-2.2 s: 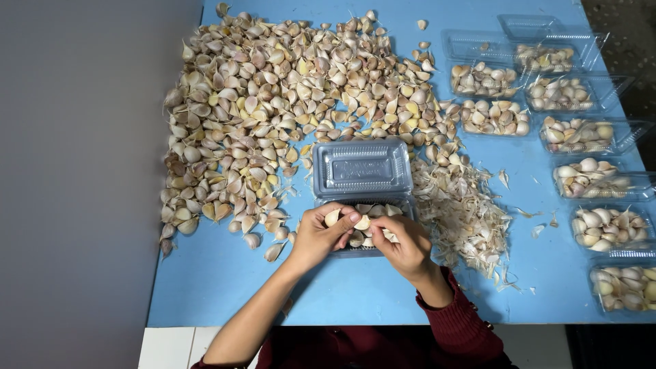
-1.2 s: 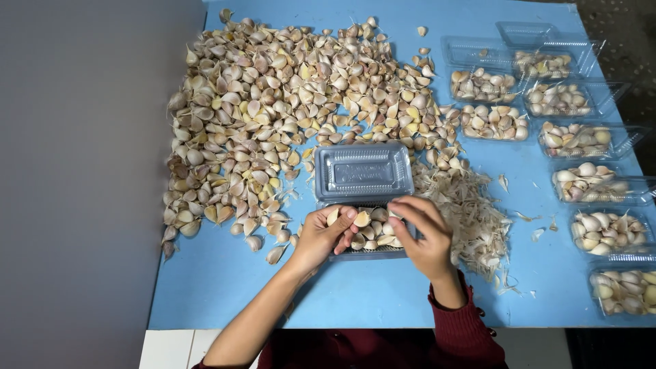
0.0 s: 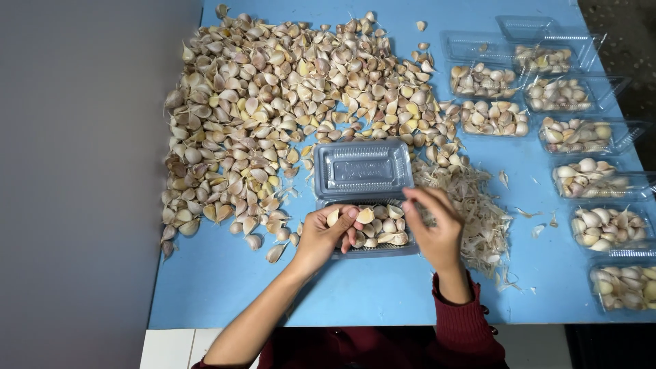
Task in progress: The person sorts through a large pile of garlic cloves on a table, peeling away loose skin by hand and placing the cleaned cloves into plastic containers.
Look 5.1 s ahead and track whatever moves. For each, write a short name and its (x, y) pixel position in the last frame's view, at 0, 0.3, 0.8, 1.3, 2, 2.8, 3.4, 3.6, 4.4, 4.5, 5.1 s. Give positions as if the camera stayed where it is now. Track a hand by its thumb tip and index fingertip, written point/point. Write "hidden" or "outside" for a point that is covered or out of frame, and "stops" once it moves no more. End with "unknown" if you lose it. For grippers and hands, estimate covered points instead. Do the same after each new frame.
yellowish garlic clove: (365, 215) (366, 216) (369, 217) (368, 216) (370, 215) (367, 220) (398, 210) (407, 199) (382, 230) (380, 232) hidden
cream garlic clove: (333, 217) (333, 219) (338, 224) (334, 222) (340, 226) (340, 224) (341, 212) (338, 195) (338, 201) (337, 201) (342, 215)
left hand: (355, 211)/(361, 213) (356, 212)/(361, 213) (358, 216)/(363, 214) (358, 214)/(364, 211) (365, 221)/(370, 211) (361, 220)/(368, 216) (343, 228)/(363, 192) (335, 205)/(341, 179) (339, 205)/(345, 192) (344, 207)/(345, 190) (350, 216)/(342, 213)
right hand: (408, 201)/(406, 191) (376, 220)/(376, 214) (382, 214)/(381, 217) (438, 190)/(441, 173) (378, 219)/(375, 207) (369, 226)/(372, 213) (393, 212)/(389, 196) (406, 203)/(405, 180) (380, 230)/(373, 222) (380, 231)/(374, 230) (380, 222)/(375, 219)

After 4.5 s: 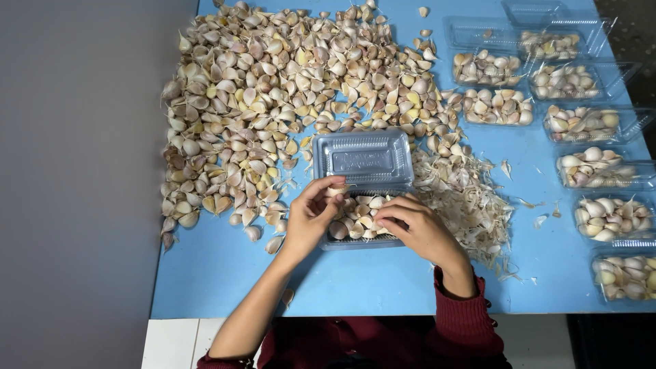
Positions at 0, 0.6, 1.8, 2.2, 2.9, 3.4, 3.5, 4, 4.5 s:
cream garlic clove: (335, 191) (340, 205) hidden hidden hidden hidden hidden hidden hidden
plump pale garlic clove: hidden hidden hidden hidden hidden hidden hidden (333, 97) (335, 161)
white garlic clove: hidden hidden hidden hidden hidden hidden hidden (366, 102) (400, 107)
left hand: (342, 197)/(343, 179) (349, 206)/(340, 203) (348, 216)/(341, 207) (339, 207)/(339, 199) (310, 122)/(314, 106) (336, 113)/(340, 108) (338, 118)/(341, 109) (345, 103)/(340, 88) (336, 169)/(337, 147)
right hand: (379, 221)/(372, 219) (379, 212)/(373, 209) (378, 211)/(371, 210) (380, 213)/(373, 210) (390, 107)/(385, 94) (361, 119)/(359, 107) (362, 120)/(356, 107) (368, 114)/(364, 107) (389, 117)/(385, 101)

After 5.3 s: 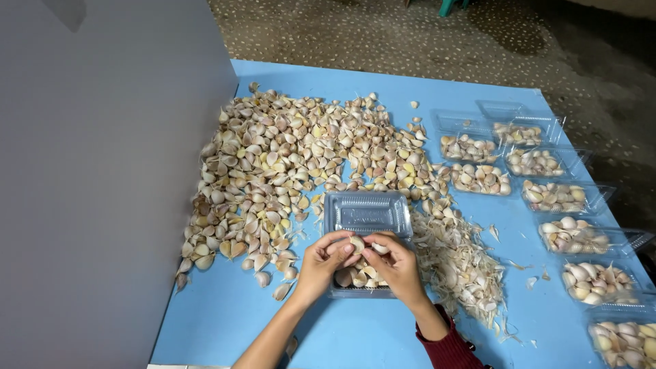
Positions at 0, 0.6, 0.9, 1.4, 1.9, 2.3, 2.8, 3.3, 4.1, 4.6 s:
plump pale garlic clove: (357, 244) (360, 248) (361, 251) (362, 249) (359, 247) (358, 250) (360, 261) (362, 257) (359, 249) (359, 255)
white garlic clove: (379, 248) (387, 259) (388, 262) (389, 266) (388, 269) (386, 264) (384, 259) (381, 253) hidden hidden
left hand: (353, 246)/(354, 233) (361, 258)/(362, 244) (359, 255)/(364, 245) (360, 254)/(364, 245) (353, 255)/(354, 240) (354, 257)/(356, 243) (355, 263)/(360, 250) (365, 260)/(372, 252) (359, 257)/(362, 246) (363, 266)/(361, 252)
right hand: (363, 252)/(364, 240) (370, 252)/(370, 245) (371, 257)/(371, 247) (372, 261)/(373, 252) (371, 264)/(370, 259) (368, 264)/(365, 259) (379, 262)/(375, 270) (386, 261)/(390, 228) (376, 260)/(375, 246) (379, 253)/(377, 250)

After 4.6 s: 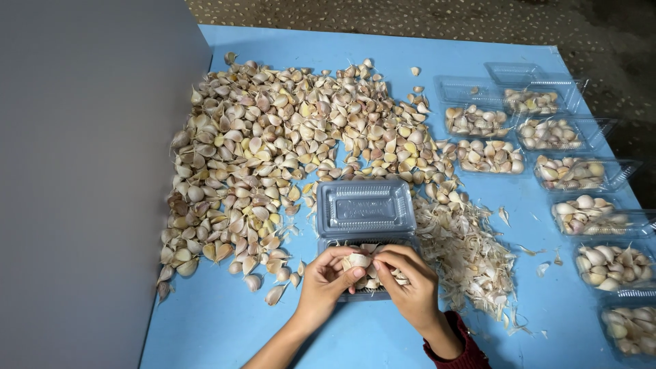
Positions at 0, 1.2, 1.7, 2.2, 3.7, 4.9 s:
plump pale garlic clove: (356, 261) (350, 272) (351, 273) (339, 274) (331, 270) (321, 250)
white garlic clove: hidden (365, 263) (367, 264) (367, 262) (377, 263) (398, 249)
left hand: (361, 272)/(358, 255) (368, 277)/(366, 257) (368, 276)/(372, 256) (366, 273)/(375, 252) (363, 263)/(364, 256) (325, 263)/(331, 240)
right hand: (379, 261)/(376, 258) (380, 271)/(377, 265) (381, 268)/(376, 263) (376, 276)/(373, 258) (379, 273)/(377, 255) (401, 250)/(397, 245)

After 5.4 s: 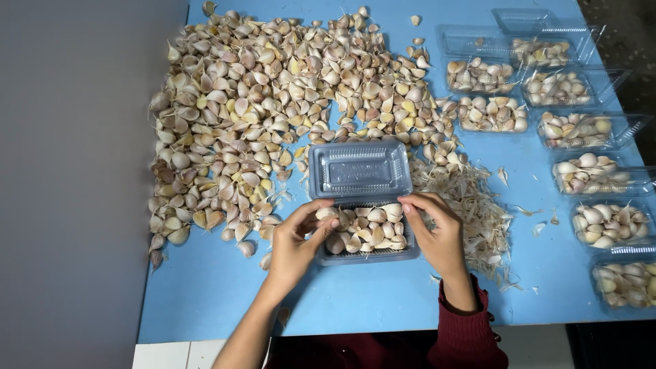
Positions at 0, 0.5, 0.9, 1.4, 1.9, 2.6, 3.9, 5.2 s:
plump pale garlic clove: (326, 213) (330, 234) (329, 234) (328, 229) (331, 230) (329, 214) (329, 214) hidden
slender beige garlic clove: hidden hidden hidden hidden hidden hidden (326, 110) (347, 216)
ivory garlic clove: hidden hidden hidden hidden hidden hidden (388, 118) (384, 209)
left hand: (338, 223)/(332, 200) (333, 248)/(342, 238) (324, 241)/(335, 231) (327, 238)/(334, 229) (329, 243)/(331, 223) (322, 134)/(327, 123) (325, 119)/(322, 109) (357, 214)/(365, 205)
right hand: (407, 205)/(399, 198) (403, 205)/(395, 200) (402, 207)/(392, 202) (396, 208)/(386, 203) (393, 213)/(383, 208) (364, 116)/(357, 104) (384, 134)/(376, 127) (384, 219)/(377, 193)

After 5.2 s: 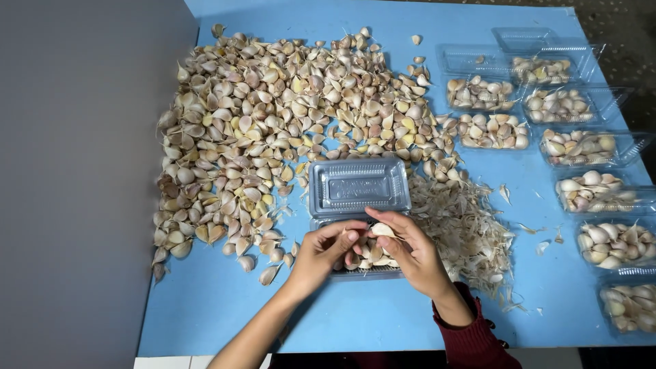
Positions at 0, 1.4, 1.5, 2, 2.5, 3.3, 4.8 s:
slender beige garlic clove: (346, 236) (340, 241) (345, 245) (344, 248) (340, 249) (346, 254) (332, 242)
ivory garlic clove: (382, 230) (358, 245) (363, 244) (366, 247) (363, 241) (364, 243) (351, 241)
left hand: (356, 234)/(365, 225) (354, 245)/(357, 238) (358, 251)/(364, 237) (356, 250)/(369, 236) (355, 246)/(362, 238) (360, 253)/(365, 233) (344, 240)/(353, 229)
right hand: (382, 239)/(376, 213) (365, 253)/(364, 235) (369, 253)/(369, 234) (362, 262)/(364, 234) (372, 249)/(373, 238) (374, 250)/(373, 235) (381, 241)/(379, 231)

